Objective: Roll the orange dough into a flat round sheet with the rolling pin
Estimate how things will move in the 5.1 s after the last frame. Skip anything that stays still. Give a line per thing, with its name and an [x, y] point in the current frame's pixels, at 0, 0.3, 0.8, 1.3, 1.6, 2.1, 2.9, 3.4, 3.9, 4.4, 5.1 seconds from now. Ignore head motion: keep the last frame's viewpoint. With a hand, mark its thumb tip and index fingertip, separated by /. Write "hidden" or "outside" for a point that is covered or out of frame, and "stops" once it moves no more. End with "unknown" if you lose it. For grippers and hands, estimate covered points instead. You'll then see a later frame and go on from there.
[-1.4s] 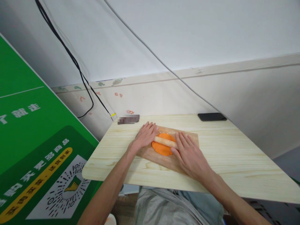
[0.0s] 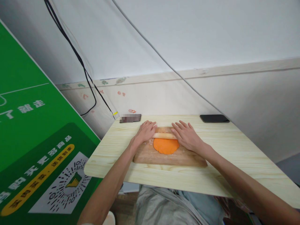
right hand: [172, 129]/[171, 124] [172, 138]/[172, 129] [169, 149]/[171, 135] [173, 127]/[172, 123] [173, 125]/[172, 121] [170, 142]/[171, 129] [173, 131]/[173, 124] [174, 126]/[171, 122] [176, 125]/[172, 124] [176, 129]/[171, 123] [172, 142]/[170, 127]

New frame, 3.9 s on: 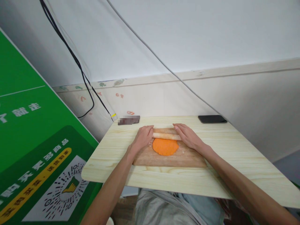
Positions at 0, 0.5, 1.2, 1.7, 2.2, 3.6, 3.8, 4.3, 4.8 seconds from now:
wooden rolling pin: [166, 136] [166, 137] [164, 139] [165, 136] [164, 127] [166, 129] stops
orange dough: [165, 146] [166, 147] [164, 146] [165, 145] [164, 135] stops
wooden cutting board: [168, 148] [168, 148] [167, 147] [168, 148] [166, 136] stops
left hand: [151, 129]/[155, 128] [149, 130]/[154, 128] [149, 129]/[154, 129] [149, 126]/[153, 126] [150, 119]/[153, 120] [153, 122]/[154, 126] [151, 122]/[154, 124] [149, 123]/[153, 123] [152, 122]/[153, 126]
right hand: [175, 127]/[170, 126] [175, 130]/[170, 125] [171, 144]/[169, 128] [172, 133]/[171, 129] [171, 124]/[170, 125] [174, 125]/[170, 128] [174, 125]/[170, 127] [170, 131]/[169, 127] [173, 126]/[170, 121]

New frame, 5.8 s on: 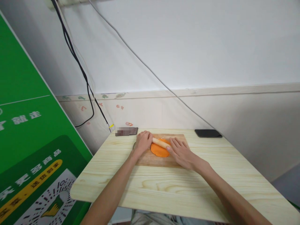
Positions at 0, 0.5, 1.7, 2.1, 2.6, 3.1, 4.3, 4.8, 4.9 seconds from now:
wooden rolling pin: [161, 144] [162, 143] [159, 145] [161, 144] [165, 134] stops
left hand: [150, 134]/[151, 139] [150, 134]/[151, 139] [150, 134]/[151, 139] [150, 134]/[151, 138] [145, 129]/[147, 125] [155, 139]/[159, 139] [152, 137]/[154, 134] [154, 138]/[156, 134] [155, 139]/[156, 133]
right hand: [168, 148]/[166, 141] [170, 143]/[169, 135] [160, 152]/[163, 138] [167, 142]/[166, 142] [169, 139]/[169, 138] [172, 136]/[171, 135] stops

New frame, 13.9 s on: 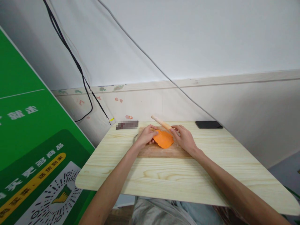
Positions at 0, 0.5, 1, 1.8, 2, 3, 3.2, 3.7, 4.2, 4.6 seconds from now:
orange dough: [163, 139] [163, 138] [164, 138] [164, 137] [164, 136] [162, 128] [161, 127] [160, 126] [161, 131] [161, 132]
left hand: [158, 132]/[157, 129] [152, 143]/[163, 139] [157, 141]/[165, 141] [163, 137]/[166, 137] [163, 135]/[166, 136] [157, 128]/[158, 128] [156, 127]/[157, 126] [155, 126]/[156, 127] [156, 133]/[159, 122] [157, 132]/[155, 125]

